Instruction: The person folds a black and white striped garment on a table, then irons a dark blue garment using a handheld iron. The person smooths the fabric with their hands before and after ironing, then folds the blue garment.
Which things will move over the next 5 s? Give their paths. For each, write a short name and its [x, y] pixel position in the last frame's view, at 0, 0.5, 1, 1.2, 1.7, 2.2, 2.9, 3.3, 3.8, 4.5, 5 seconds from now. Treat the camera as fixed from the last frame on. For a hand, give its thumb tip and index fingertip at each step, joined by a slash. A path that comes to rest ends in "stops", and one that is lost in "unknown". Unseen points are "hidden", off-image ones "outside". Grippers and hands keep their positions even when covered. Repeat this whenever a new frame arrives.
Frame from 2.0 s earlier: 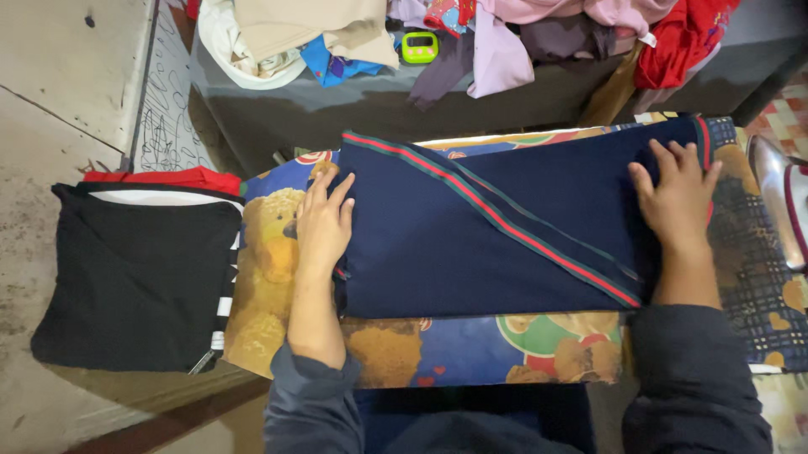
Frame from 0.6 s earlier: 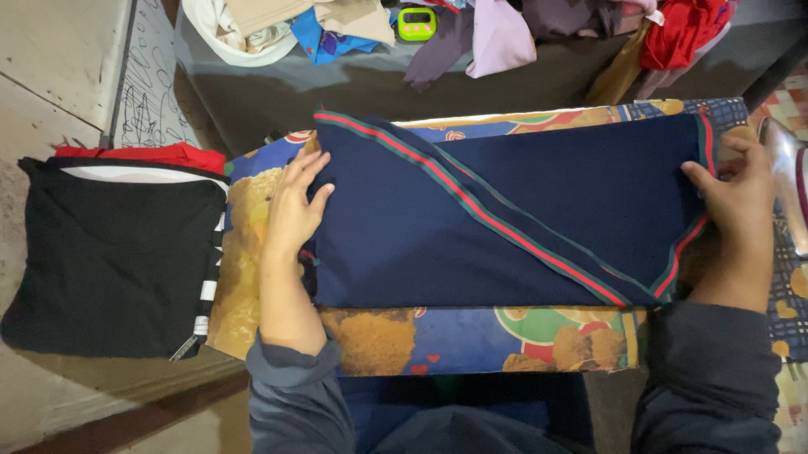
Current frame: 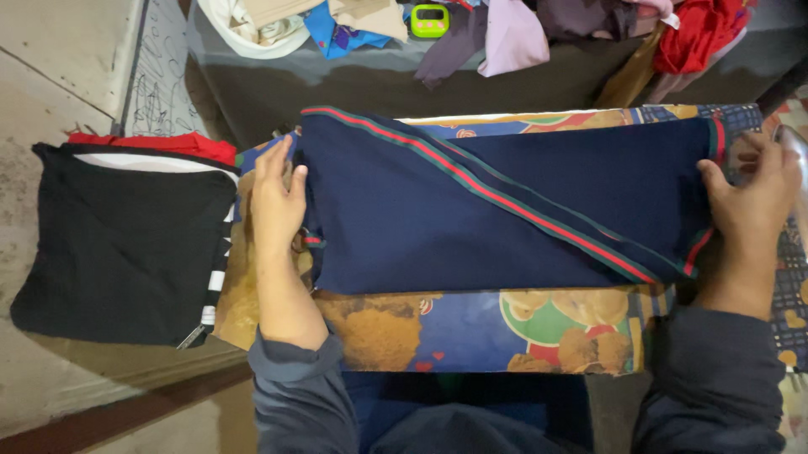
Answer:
navy garment with red and green trim: [505, 206] [508, 209] [508, 212] [517, 222] [519, 227] [512, 225] [511, 234] [511, 236] [516, 236] [522, 234] [526, 237]
left hand: [303, 168]/[288, 136] [315, 173]/[294, 143] [329, 185]/[310, 151] [339, 195]/[326, 158] [375, 197]/[356, 157] [428, 228]/[402, 173] [415, 173]/[377, 133] [417, 174]/[377, 133] [408, 174]/[374, 135] [324, 156]/[331, 135] [309, 220]/[312, 185]
right hand: [703, 178]/[742, 156] [643, 188]/[670, 147] [683, 183]/[711, 160] [697, 189]/[725, 163] [703, 175]/[730, 165] [680, 182]/[701, 155] [441, 288]/[433, 231] [582, 268]/[588, 212] [449, 233]/[438, 192] [455, 224]/[445, 192] [477, 188]/[474, 160]

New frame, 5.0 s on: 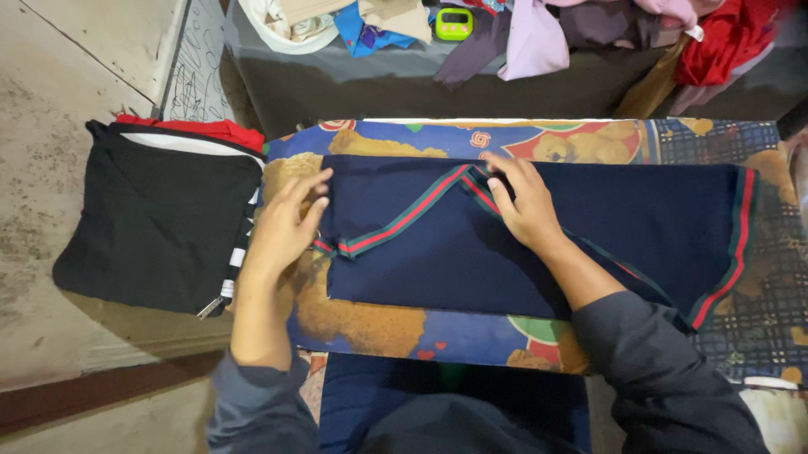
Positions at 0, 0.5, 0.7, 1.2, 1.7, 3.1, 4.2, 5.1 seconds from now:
red and white clothes iron: [802, 189] [802, 189] [802, 189] [802, 189] [802, 189] [802, 189] [807, 210] [803, 216]
left hand: [326, 205]/[331, 173] [347, 182]/[344, 172] [347, 179]/[346, 167] [410, 192]/[398, 149] [448, 216]/[424, 156] [449, 217]/[437, 163] [378, 175]/[348, 132] [478, 213]/[464, 164]
right hand: [489, 187]/[487, 160] [495, 215]/[506, 194] [505, 212]/[507, 192] [503, 202]/[505, 178] [502, 202]/[506, 180] [500, 200]/[505, 178] [762, 229]/outside [473, 222]/[485, 174]

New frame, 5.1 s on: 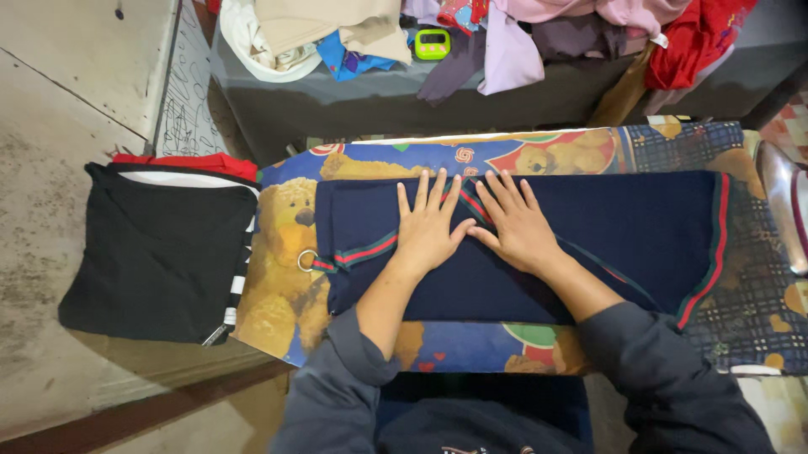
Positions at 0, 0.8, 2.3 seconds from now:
red and white clothes iron: [787, 207] [798, 218] [344, 243]
left hand: [473, 222]/[456, 176] [473, 225]/[455, 176] [332, 195]/[299, 164]
right hand: [469, 231]/[478, 184] [745, 205]/[781, 190] [354, 232]/[344, 198]

